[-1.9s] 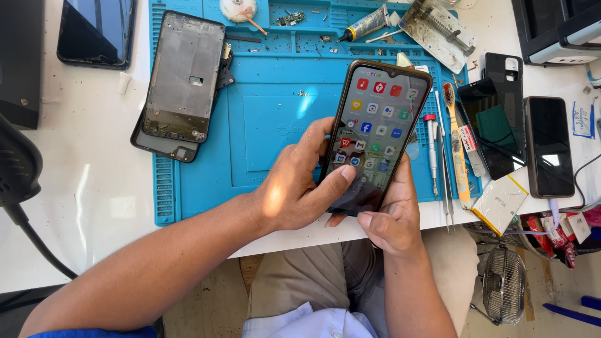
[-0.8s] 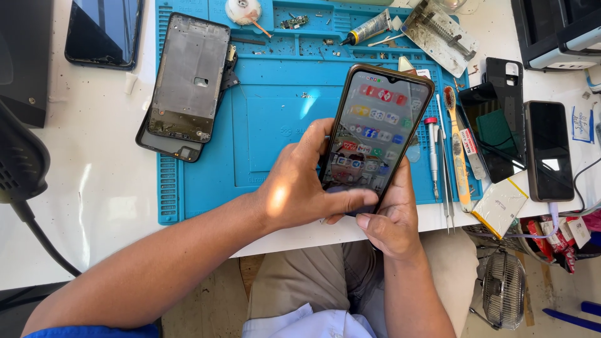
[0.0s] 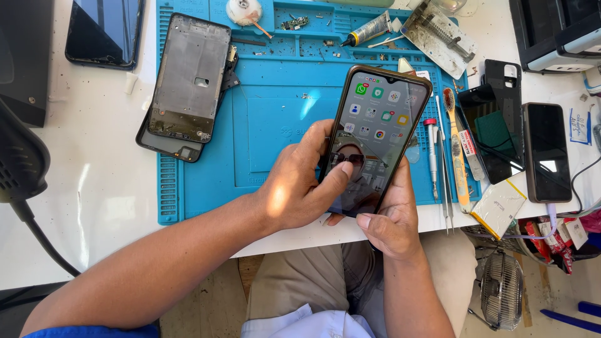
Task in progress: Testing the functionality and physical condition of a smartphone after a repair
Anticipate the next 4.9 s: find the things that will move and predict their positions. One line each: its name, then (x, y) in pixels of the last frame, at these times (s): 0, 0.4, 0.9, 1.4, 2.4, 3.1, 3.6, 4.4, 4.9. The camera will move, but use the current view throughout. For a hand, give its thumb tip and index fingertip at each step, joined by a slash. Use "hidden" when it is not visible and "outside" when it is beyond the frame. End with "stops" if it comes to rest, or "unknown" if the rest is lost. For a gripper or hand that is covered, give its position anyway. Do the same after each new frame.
dark blue smartphone: (374, 142) (374, 142) (373, 142) (373, 142) (374, 140) (384, 140) (391, 153) (350, 145) (330, 132)
clear phone case with banknotes inside: (374, 142) (374, 142) (373, 142) (373, 142) (374, 140) (384, 140) (391, 153) (350, 145) (330, 132)
left hand: (346, 164)/(348, 133) (353, 172)/(347, 132) (346, 171)/(347, 135) (335, 165)/(349, 129) (340, 166)/(351, 125) (345, 171)/(351, 118) (357, 189)/(361, 121) (346, 140)/(338, 119) (332, 116)/(321, 105)
right hand: (363, 216)/(377, 149) (361, 216)/(376, 152) (359, 217)/(375, 148) (361, 215)/(375, 150) (358, 214)/(378, 148) (404, 185)/(381, 140) (418, 175)/(377, 142) (386, 168)/(348, 142) (353, 212)/(348, 145)

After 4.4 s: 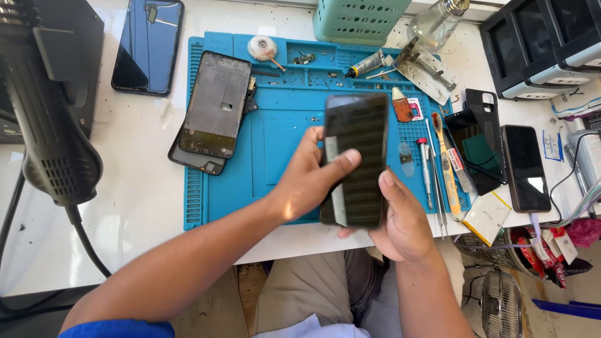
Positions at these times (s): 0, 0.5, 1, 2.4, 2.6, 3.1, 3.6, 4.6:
dark blue smartphone: (355, 160) (338, 149) (337, 153) (348, 141) (337, 138) (356, 145) (361, 146) (347, 131)
clear phone case with banknotes inside: (355, 160) (338, 149) (337, 153) (351, 141) (339, 139) (358, 145) (362, 146) (375, 127)
left hand: (352, 156)/(344, 138) (340, 135)/(330, 126) (334, 136)/(333, 143) (345, 199)/(338, 114) (333, 193)/(354, 130) (344, 203)/(388, 152) (355, 211)/(387, 171) (338, 189)/(358, 160)
right hand: (386, 179)/(353, 157) (358, 218)/(353, 160) (351, 216)/(351, 162) (351, 212)/(354, 170) (344, 210)/(349, 154) (330, 219)/(362, 155) (331, 216)/(364, 153) (381, 182)/(370, 151)

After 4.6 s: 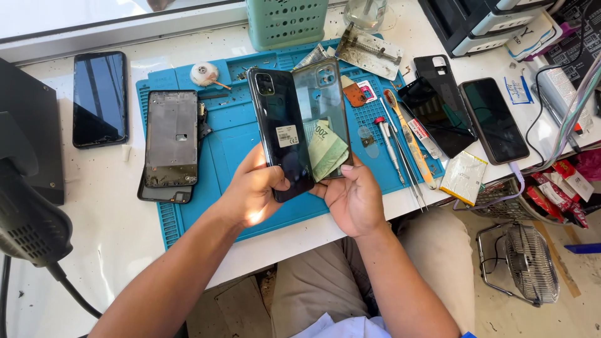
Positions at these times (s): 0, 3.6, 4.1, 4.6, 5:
dark blue smartphone: (281, 133) (294, 149) (282, 148) (271, 140) (264, 144)
left hand: (288, 190)/(297, 158) (293, 181)/(318, 157) (274, 156)/(311, 139) (241, 139)/(290, 129) (237, 134)/(272, 144)

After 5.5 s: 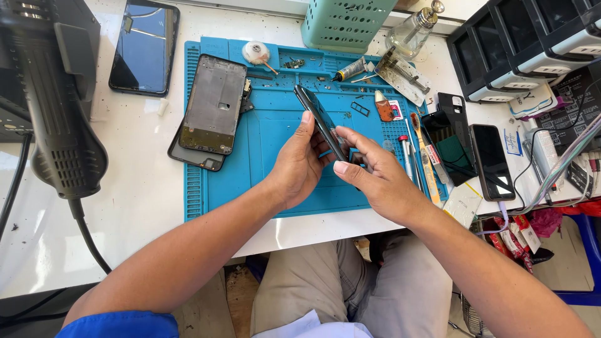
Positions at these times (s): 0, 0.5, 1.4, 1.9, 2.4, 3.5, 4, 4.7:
dark blue smartphone: (323, 127) (335, 135) (343, 137) stops
left hand: (307, 112)/(327, 130) (325, 116)/(331, 131) (330, 117)/(334, 131) stops
right hand: (337, 162)/(335, 124) (349, 165)/(343, 130) (361, 166)/(348, 137) stops

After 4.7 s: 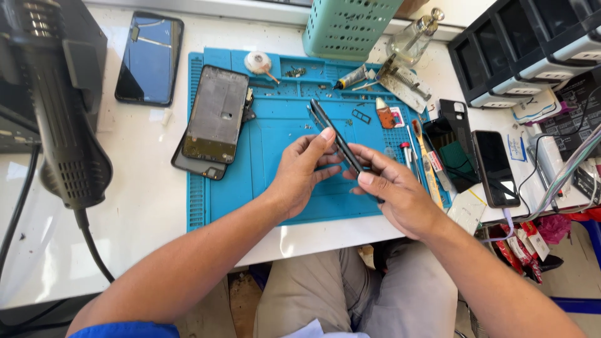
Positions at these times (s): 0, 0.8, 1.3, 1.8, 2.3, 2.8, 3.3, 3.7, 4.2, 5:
dark blue smartphone: (343, 147) (345, 164) (354, 174) (357, 178) (354, 175) (353, 170) (355, 169) (356, 169) stops
left hand: (331, 129)/(334, 142) (338, 145)/(339, 139) (349, 156)/(347, 146) (356, 171)/(349, 149) (355, 168)/(344, 146) (357, 175)/(347, 143) (358, 179)/(348, 141) (360, 181)/(350, 144) (360, 183)/(351, 141) (363, 193)/(356, 142)
right hand: (362, 179)/(349, 146) (352, 196)/(345, 146) (354, 204)/(353, 153) (357, 209)/(356, 159) (353, 194)/(351, 153) (352, 197)/(346, 149) (353, 201)/(349, 148) (353, 202)/(349, 149) (356, 202)/(353, 149) (357, 203)/(358, 150)

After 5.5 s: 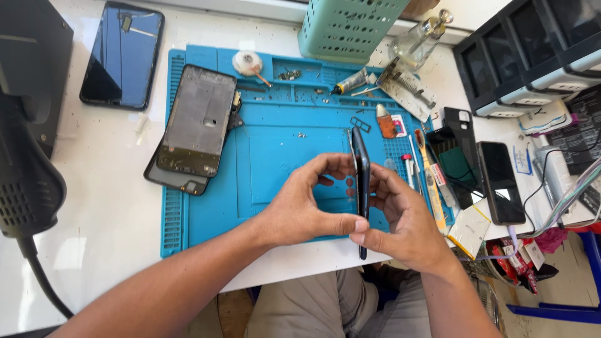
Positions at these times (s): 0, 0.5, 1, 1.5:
dark blue smartphone: (361, 192) (367, 194) (385, 177) (386, 174)
left hand: (362, 223)/(357, 163) (363, 230)/(362, 161) (363, 245)/(361, 168) (361, 242)/(359, 169)
right hand: (353, 233)/(360, 165) (357, 234)/(360, 169) (364, 225)/(369, 170) (362, 224)/(363, 172)

